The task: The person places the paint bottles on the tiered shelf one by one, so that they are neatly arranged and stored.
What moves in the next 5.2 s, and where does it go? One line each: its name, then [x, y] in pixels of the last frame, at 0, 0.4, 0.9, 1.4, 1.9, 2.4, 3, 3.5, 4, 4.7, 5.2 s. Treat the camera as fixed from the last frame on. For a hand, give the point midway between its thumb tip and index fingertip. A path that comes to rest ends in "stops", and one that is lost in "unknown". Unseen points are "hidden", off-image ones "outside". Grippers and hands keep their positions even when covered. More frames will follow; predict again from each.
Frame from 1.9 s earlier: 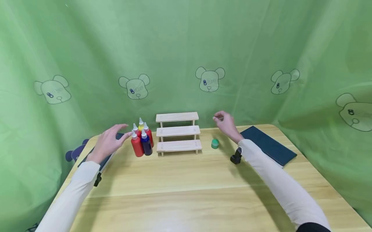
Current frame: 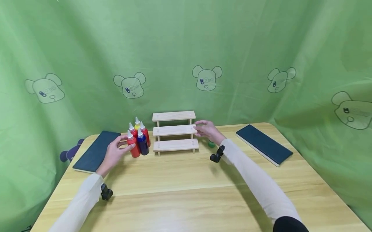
red paint bottle: [134, 146] [133, 147] [125, 139] [131, 122] [135, 109] [151, 105] [170, 107] [179, 107] [181, 106] stops
left hand: [142, 141] [142, 141] [133, 133] [140, 115] [144, 102] [161, 97] [180, 100] [188, 99] [192, 98] [192, 99] [178, 101]

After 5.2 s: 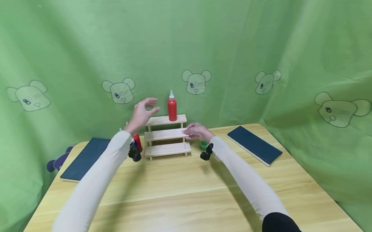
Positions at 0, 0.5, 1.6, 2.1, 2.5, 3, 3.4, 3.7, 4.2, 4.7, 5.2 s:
dark blue paint bottle: [134, 150] [134, 150] [134, 151] [134, 151] [134, 151] [136, 152] [134, 143] [136, 135] [138, 126] [141, 119] [150, 112]
left hand: [168, 104] [149, 109] [143, 140] [143, 144] [144, 144] [146, 145] [143, 137] [146, 127] [146, 117] [150, 111] [160, 104]

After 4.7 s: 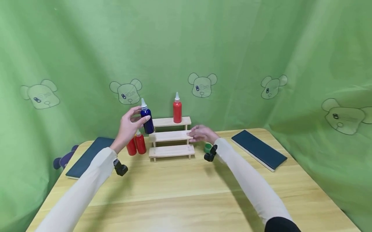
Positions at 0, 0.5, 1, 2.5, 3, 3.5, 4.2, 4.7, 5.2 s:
dark blue paint bottle: [147, 120] [156, 113] [161, 111] stops
left hand: [156, 112] [166, 106] [169, 103] [171, 105] [159, 109] [144, 112] [134, 127] [134, 135] [138, 139]

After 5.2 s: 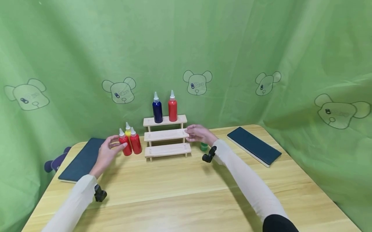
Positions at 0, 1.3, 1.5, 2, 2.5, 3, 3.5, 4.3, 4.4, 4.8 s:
red paint bottle: [125, 145] [113, 128] [114, 121] [131, 117] [146, 118] [156, 120] [166, 122] [174, 125] stops
left hand: [133, 139] [122, 121] [122, 114] [140, 111] [157, 110] [167, 113] [176, 115] [186, 118] stops

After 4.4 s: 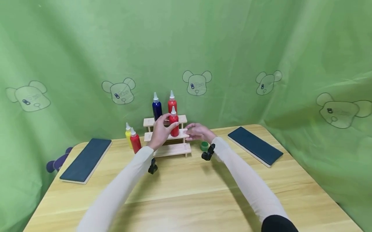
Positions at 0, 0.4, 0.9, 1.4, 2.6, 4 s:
left hand: [185, 119] [185, 119] [185, 119] [178, 119] [142, 118] [142, 136]

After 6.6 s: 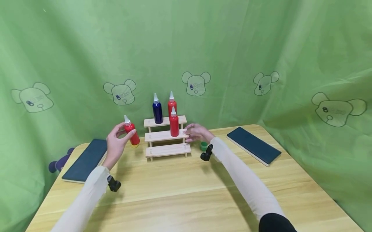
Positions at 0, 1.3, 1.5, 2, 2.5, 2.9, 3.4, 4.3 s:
red paint bottle: [132, 133] [153, 128] [156, 128] [159, 127] stops
left hand: [141, 126] [163, 120] [166, 120] [169, 120] [170, 119] [170, 119] [170, 119] [163, 120]

